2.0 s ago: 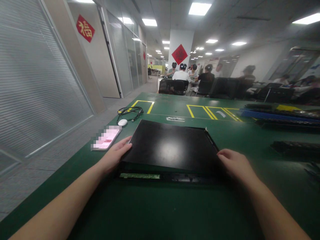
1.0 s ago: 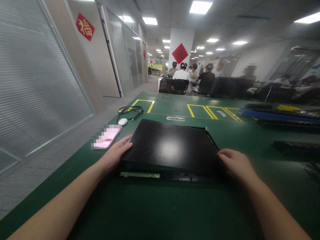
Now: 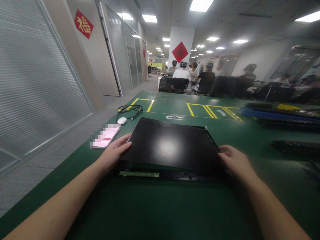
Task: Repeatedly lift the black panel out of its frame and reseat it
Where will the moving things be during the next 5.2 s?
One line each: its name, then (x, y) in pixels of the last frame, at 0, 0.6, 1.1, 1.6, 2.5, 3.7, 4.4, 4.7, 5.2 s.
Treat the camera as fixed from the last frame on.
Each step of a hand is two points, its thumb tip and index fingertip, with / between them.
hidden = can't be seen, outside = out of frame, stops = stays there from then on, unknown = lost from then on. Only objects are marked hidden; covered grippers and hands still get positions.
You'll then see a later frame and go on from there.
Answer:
left hand: (135, 143)/(136, 134) (135, 144)/(135, 138) (135, 147)/(136, 141) (135, 151)/(135, 143) (135, 156)/(136, 143) (132, 167)/(142, 155) (130, 149)/(133, 145) stops

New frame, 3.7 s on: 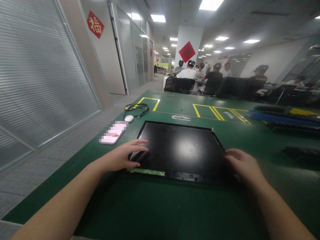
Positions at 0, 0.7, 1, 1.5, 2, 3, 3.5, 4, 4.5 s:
left hand: (138, 164)/(148, 153) (136, 147)/(139, 143) (136, 147)/(141, 143) (134, 148)/(141, 143) (134, 149)/(141, 143) (136, 145)/(138, 143) (136, 140)/(139, 137) (136, 139)/(136, 134) (142, 141)/(133, 132)

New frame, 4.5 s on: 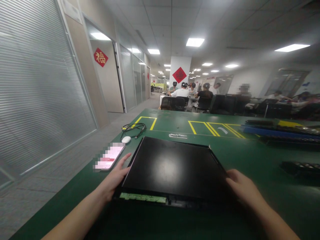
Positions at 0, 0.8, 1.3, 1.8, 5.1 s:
black display panel: (175, 167) (175, 167) (176, 164) (175, 164) (257, 163)
left hand: (139, 166)/(130, 155) (136, 166)/(140, 157) (137, 166)/(139, 156) (138, 166)/(139, 156) (140, 180)/(143, 169)
right hand: (228, 177)/(225, 174) (226, 178)/(222, 173) (226, 178)/(222, 173) (225, 178)/(222, 174) (272, 172)/(275, 171)

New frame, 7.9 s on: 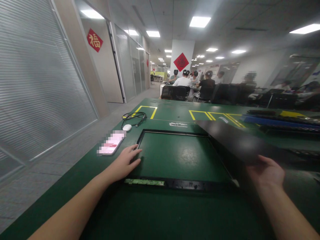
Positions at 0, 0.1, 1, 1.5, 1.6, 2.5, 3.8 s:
black display panel: hidden hidden (168, 147) (168, 146) (168, 147) (175, 150) (175, 151)
left hand: (141, 159)/(143, 151) (141, 155)/(143, 149) (120, 143)/(126, 135) (129, 143)/(132, 137) (130, 144)/(133, 138) (140, 150)/(140, 142) (143, 154)/(140, 145)

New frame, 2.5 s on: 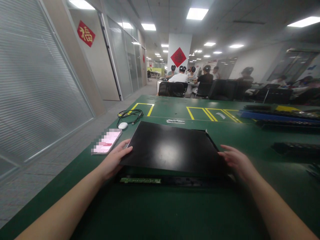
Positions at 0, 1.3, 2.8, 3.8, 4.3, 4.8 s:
left hand: (136, 148)/(136, 140) (139, 152)/(135, 143) (139, 152)/(136, 142) (137, 148)/(136, 141) (135, 155)/(134, 146) (136, 156)/(135, 149)
right hand: (223, 152)/(220, 146) (218, 157)/(215, 155) (219, 157)/(215, 156) (219, 157)/(216, 151) stops

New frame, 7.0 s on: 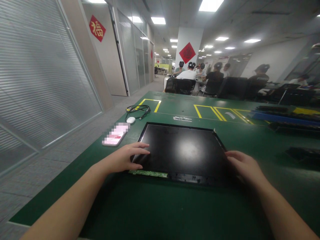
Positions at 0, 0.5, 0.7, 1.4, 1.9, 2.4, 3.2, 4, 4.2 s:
black display panel: (180, 148) (180, 148) (180, 148) (180, 148) (180, 148) (180, 148) (179, 144) (178, 143) (176, 141)
black frame with green strip: (180, 152) (180, 152) (180, 152) (180, 152) (180, 152) (180, 152) (179, 148) (177, 146) (175, 144)
left hand: (141, 166)/(150, 155) (140, 165)/(149, 157) (142, 162)/(148, 152) (139, 149)/(142, 145) (139, 149)/(143, 145) (139, 149)/(139, 145) (138, 142)/(139, 134) stops

